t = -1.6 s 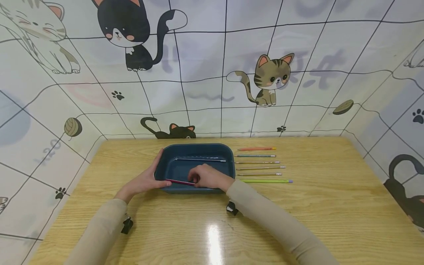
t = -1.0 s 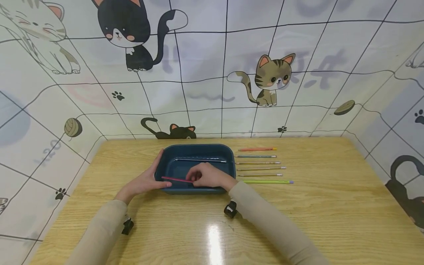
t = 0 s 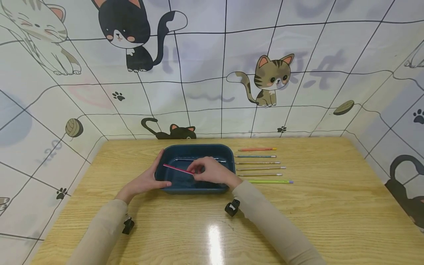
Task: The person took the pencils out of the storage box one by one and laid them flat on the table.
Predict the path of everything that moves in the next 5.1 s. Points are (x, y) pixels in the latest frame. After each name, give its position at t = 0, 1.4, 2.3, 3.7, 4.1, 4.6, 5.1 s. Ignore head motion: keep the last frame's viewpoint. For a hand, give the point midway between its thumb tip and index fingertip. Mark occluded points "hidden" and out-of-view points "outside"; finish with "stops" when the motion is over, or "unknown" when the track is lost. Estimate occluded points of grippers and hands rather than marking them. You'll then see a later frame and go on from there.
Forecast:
dark red pencil: (192, 173) (225, 168) (263, 178) (265, 188) (272, 190) stops
right hand: (193, 175) (229, 170) (268, 180) (272, 189) (271, 186) (260, 170) (245, 160)

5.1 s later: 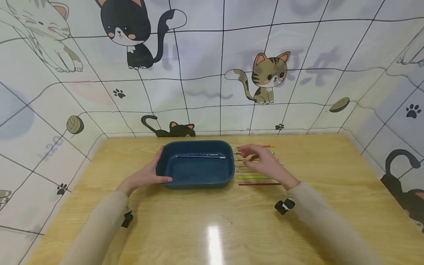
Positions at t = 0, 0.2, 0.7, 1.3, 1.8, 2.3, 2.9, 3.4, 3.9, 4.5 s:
dark blue pencil: (200, 156) (200, 156) (200, 156) (200, 156) (200, 156) (201, 162) (200, 163) (200, 157) (207, 153) (222, 156)
right hand: (243, 156) (235, 150) (206, 153) (196, 157) (199, 157) (200, 162) (200, 164) (201, 157) (208, 153) (224, 158)

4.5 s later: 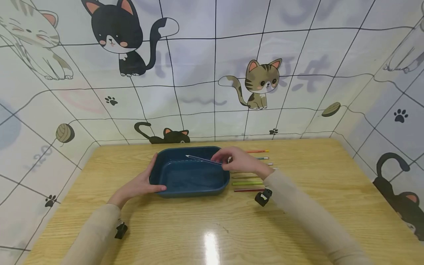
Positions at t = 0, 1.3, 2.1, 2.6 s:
dark blue pencil: (216, 162) (252, 180) (262, 194) hidden
right hand: (219, 163) (257, 180) (266, 193) unknown

